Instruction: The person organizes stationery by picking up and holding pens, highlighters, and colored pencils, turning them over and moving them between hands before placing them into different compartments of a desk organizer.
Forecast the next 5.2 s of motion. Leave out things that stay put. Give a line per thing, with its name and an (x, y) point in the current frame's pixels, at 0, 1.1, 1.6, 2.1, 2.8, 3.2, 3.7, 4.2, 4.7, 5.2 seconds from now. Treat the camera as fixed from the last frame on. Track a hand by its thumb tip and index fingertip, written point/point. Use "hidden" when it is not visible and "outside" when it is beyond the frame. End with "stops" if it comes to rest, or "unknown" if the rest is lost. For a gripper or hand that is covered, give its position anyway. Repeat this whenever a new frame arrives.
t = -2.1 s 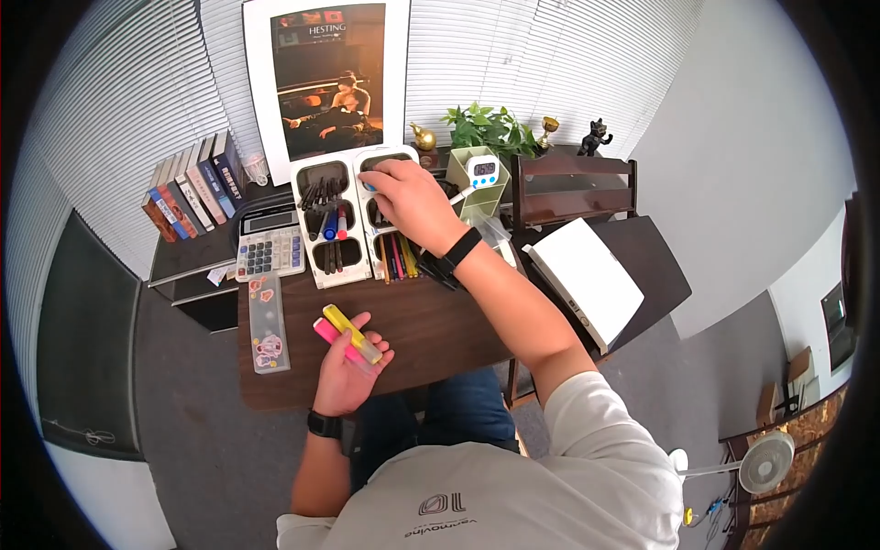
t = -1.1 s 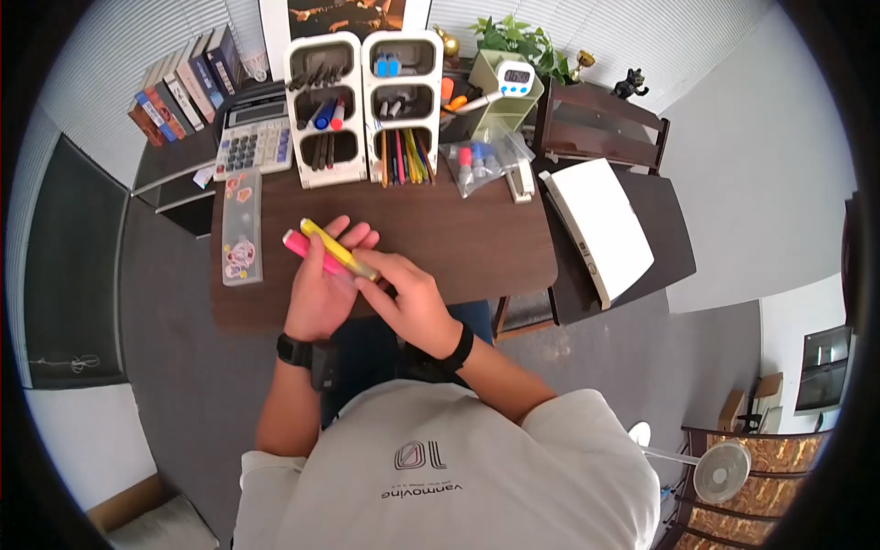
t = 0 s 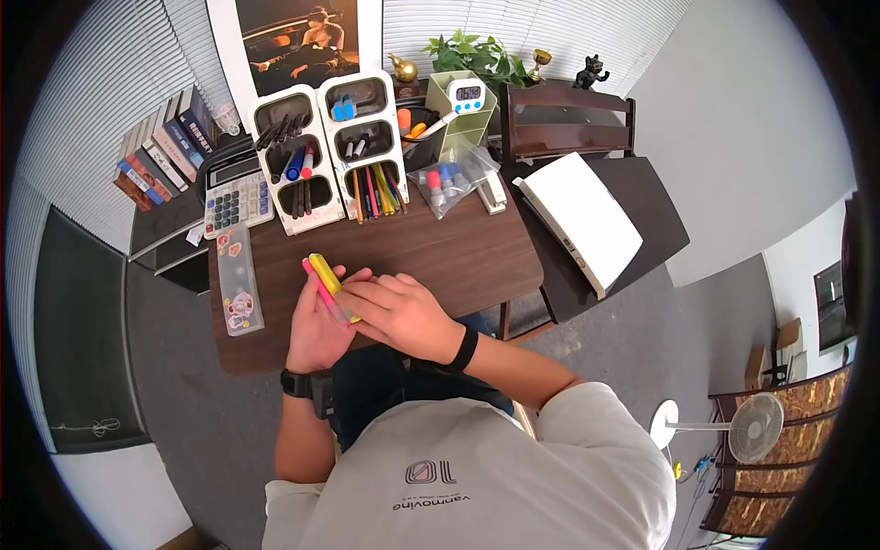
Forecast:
pink and yellow highlighters: (329, 287) (371, 104) stops
blue marker: (294, 164) (294, 164) (294, 164) (308, 191) (333, 242) (397, 251) (397, 252) (357, 280) (390, 294) (404, 255)
white marker with red cap: (307, 164) (307, 164) (307, 164) (312, 191) (323, 238) (396, 262) (400, 266) (367, 257) (375, 286) (387, 259)
white pen with green tip: hidden hidden hidden hidden (330, 251) (402, 259) (403, 260) (342, 278) (377, 298) (391, 280)
black marker: (278, 164) (278, 164) (278, 164) (278, 164) (278, 164) (296, 201) (320, 247) (359, 275) (400, 303) (406, 280)
left hand: (311, 272)/(341, 268) (317, 271)/(356, 269) (319, 275)/(350, 269) (317, 279)/(343, 266) (278, 238)/(282, 220) (309, 171)/(293, 152) (308, 285)/(309, 287) (357, 285)/(376, 273) (399, 293)/(386, 263) (398, 305)/(364, 239)
right hand: (359, 326)/(341, 297) (368, 118)/(359, 87) (301, 242)/(289, 222) (290, 189)/(266, 173) (370, 267)/(363, 253) (428, 267)/(427, 252) (426, 271)/(425, 257) (382, 322)/(378, 311) (371, 296)/(374, 272) (377, 281)/(382, 262)

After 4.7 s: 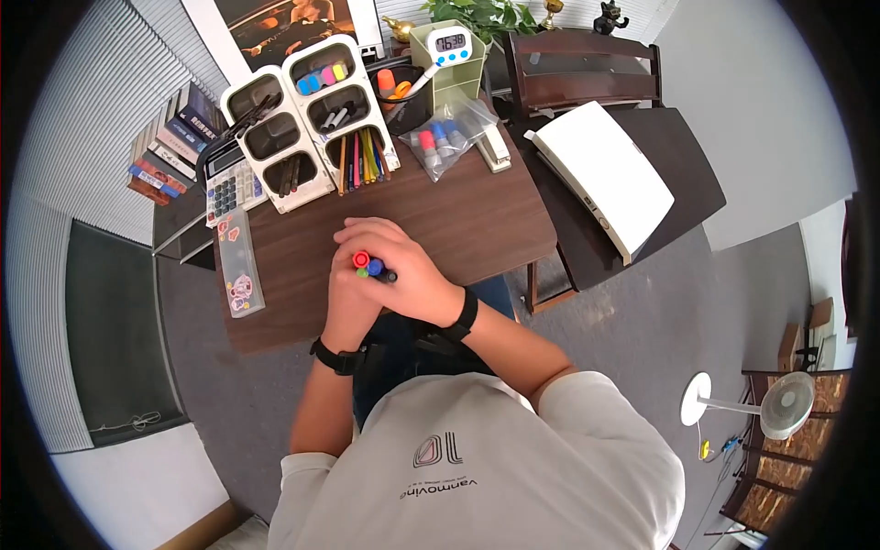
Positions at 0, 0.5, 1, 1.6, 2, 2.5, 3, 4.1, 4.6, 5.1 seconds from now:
blue marker: (375, 268) (385, 227) (359, 261) (350, 250) (358, 249) (368, 254) (363, 254) (332, 242) (278, 147) (294, 141)
white marker with red cap: (360, 260) (369, 231) (335, 260) (316, 260) (319, 232) (342, 235) (331, 266) (309, 262) (305, 265) (299, 269)
white pen with green tip: (362, 274) (373, 253) (373, 279) (324, 266) (357, 275) (337, 261) (336, 274) (301, 271) (298, 276) (288, 282)
black marker: (389, 276) (393, 251) (385, 277) (315, 243) (332, 243) (343, 251) (352, 236) (318, 249) (315, 248) (309, 262)
left hand: (390, 265)/(374, 234) (380, 280)/(342, 212) (394, 281)/(357, 221) (335, 250)/(339, 226) (357, 252)/(340, 213) (352, 255)/(338, 221) (355, 253)/(350, 226) (279, 247)/(298, 222) (279, 248)/(296, 223) (277, 256)/(291, 240)
right hand: (348, 274)/(349, 248) (357, 257)/(362, 235) (366, 268)/(359, 242) (357, 270)/(360, 247) (361, 263)/(357, 242) (363, 263)/(357, 238) (365, 261)/(357, 232) (353, 261)/(342, 228) (253, 168)/(251, 149) (316, 287)/(309, 260)

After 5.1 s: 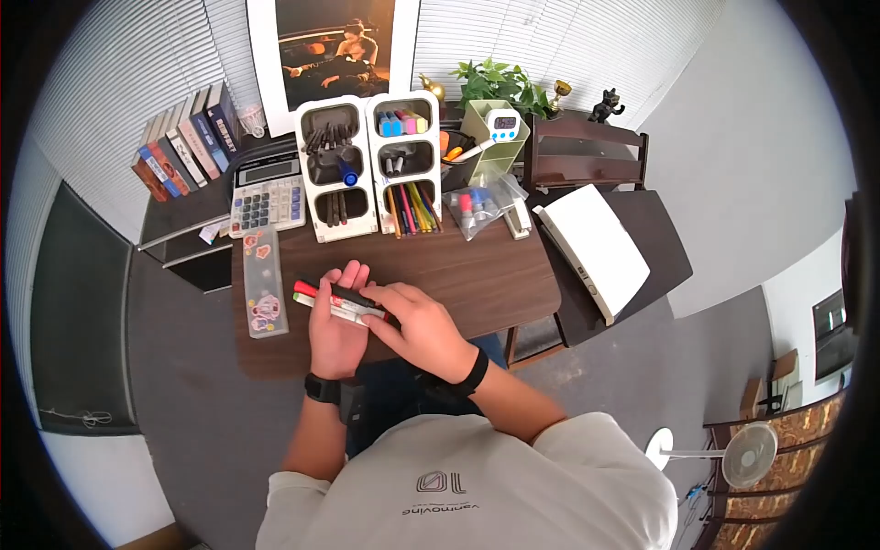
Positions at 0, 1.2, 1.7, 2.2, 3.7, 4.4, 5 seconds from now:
white marker with red cap: (334, 300) (346, 305) (378, 206) (342, 175) stops
white pen with green tip: (331, 309) (330, 311) (340, 314) (337, 314) (349, 171) stops
black marker: (349, 294) (333, 173) (333, 173) (333, 173) (333, 173) (333, 173) hidden
bunch of colored pencils: (411, 209) (411, 209) (411, 209) (411, 209) (411, 209) (412, 209) (382, 299)
left hand: (319, 282)/(337, 269) (302, 284)/(341, 261) (307, 282)/(349, 264) (301, 285)/(343, 268) (329, 284)/(356, 272) (331, 285)/(352, 271) (421, 288)/(422, 278)
right hand: (370, 317)/(368, 291) (366, 327)/(359, 304) (386, 232)/(383, 203) (342, 268)/(334, 227) (425, 212)/(436, 198) (418, 204)/(409, 212) (408, 317)/(409, 290)

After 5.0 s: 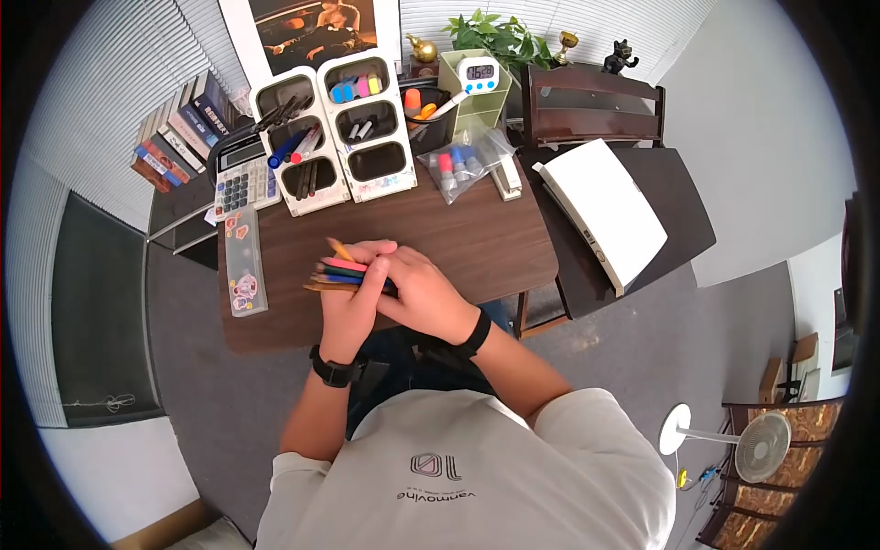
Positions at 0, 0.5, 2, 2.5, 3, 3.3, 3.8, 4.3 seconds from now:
bunch of colored pencils: (346, 274) (358, 244) (324, 248) (330, 251) (332, 249) (327, 251) (334, 252) (336, 250)
dark green pencil: hidden hidden (385, 235) (379, 184) (377, 185) (377, 176) stops
pink pencil: (346, 265) (362, 228) (338, 237) (341, 242) (342, 244) (333, 238) (397, 203) (381, 170)
left hand: (380, 262)/(382, 250) (387, 254)/(378, 237) (339, 245)/(343, 229) (339, 250)/(335, 226) (336, 247)/(337, 229) (332, 247)/(335, 230) (331, 247)/(340, 228) (336, 247)/(347, 227)
right hand: (374, 292)/(373, 263) (384, 276)/(382, 257) (393, 258)/(393, 238) (382, 192)/(382, 171) (375, 205)/(367, 180) (372, 256)/(359, 236) (400, 225)/(414, 222) (383, 198)/(380, 177)

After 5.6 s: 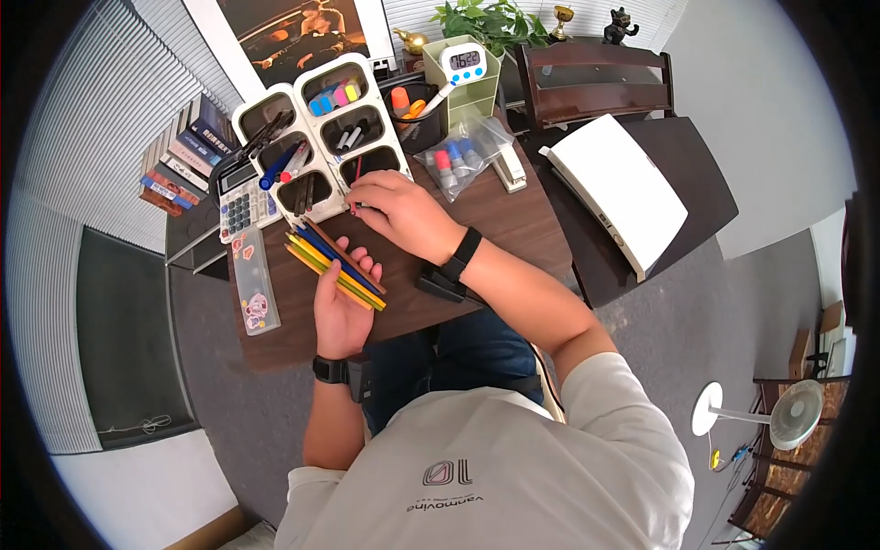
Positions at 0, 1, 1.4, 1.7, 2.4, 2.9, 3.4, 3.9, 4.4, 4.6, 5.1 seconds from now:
brown pencil: (346, 257) (350, 244) (387, 187) (367, 180) stops
dark blue pencil: hidden (338, 261) (340, 259) (341, 260) (341, 257) (380, 186) (372, 188) stops
blue pencil: hidden hidden hidden hidden (337, 265) (334, 260) (333, 262) (342, 261) (378, 187) (376, 182) (372, 183)
right hand: (363, 214)/(352, 198) (390, 265)/(385, 252) (384, 205)/(387, 181) (371, 223)/(368, 187) (379, 284)/(372, 272) (386, 196)/(385, 189) (380, 211)/(379, 201) (383, 278)/(375, 266) (394, 187)/(392, 187) (390, 190)/(383, 188) (375, 286)/(367, 280)

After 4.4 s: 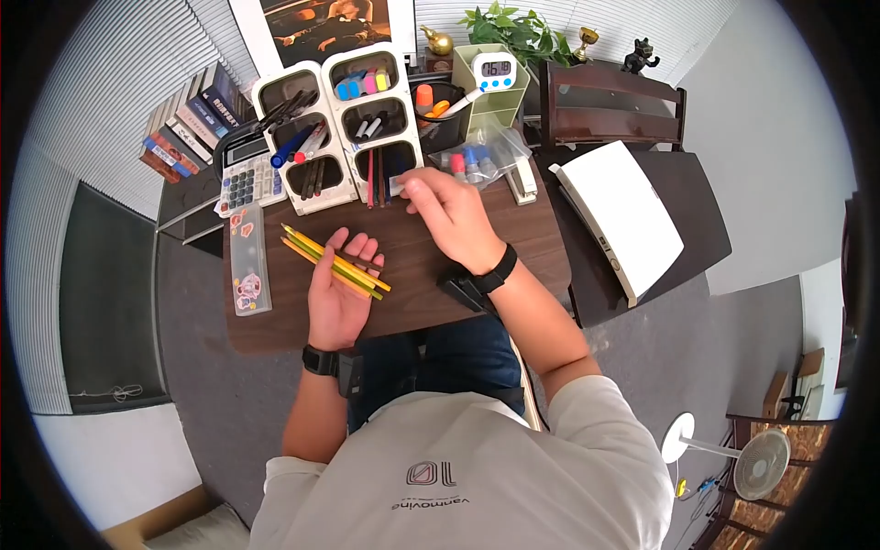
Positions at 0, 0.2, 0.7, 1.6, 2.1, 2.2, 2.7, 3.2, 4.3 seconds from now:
light yellow pencil: hidden hidden hidden (344, 253) (333, 244) (330, 242) (418, 189) (401, 167) (398, 175)
golden yellow pencil: hidden hidden hidden hidden hidden hidden (346, 255) (353, 253) (421, 174)
olive green pencil: hidden hidden (332, 266) (337, 258) (340, 260) (335, 258) (341, 257) stops
right hand: (412, 183)/(408, 184) (408, 186)/(398, 183) (380, 281)/(371, 274) (406, 194)/(406, 184) (388, 253)/(380, 242) (380, 277)/(371, 266) (474, 194)/(465, 205) (403, 195)/(403, 190) (451, 192)/(444, 188)

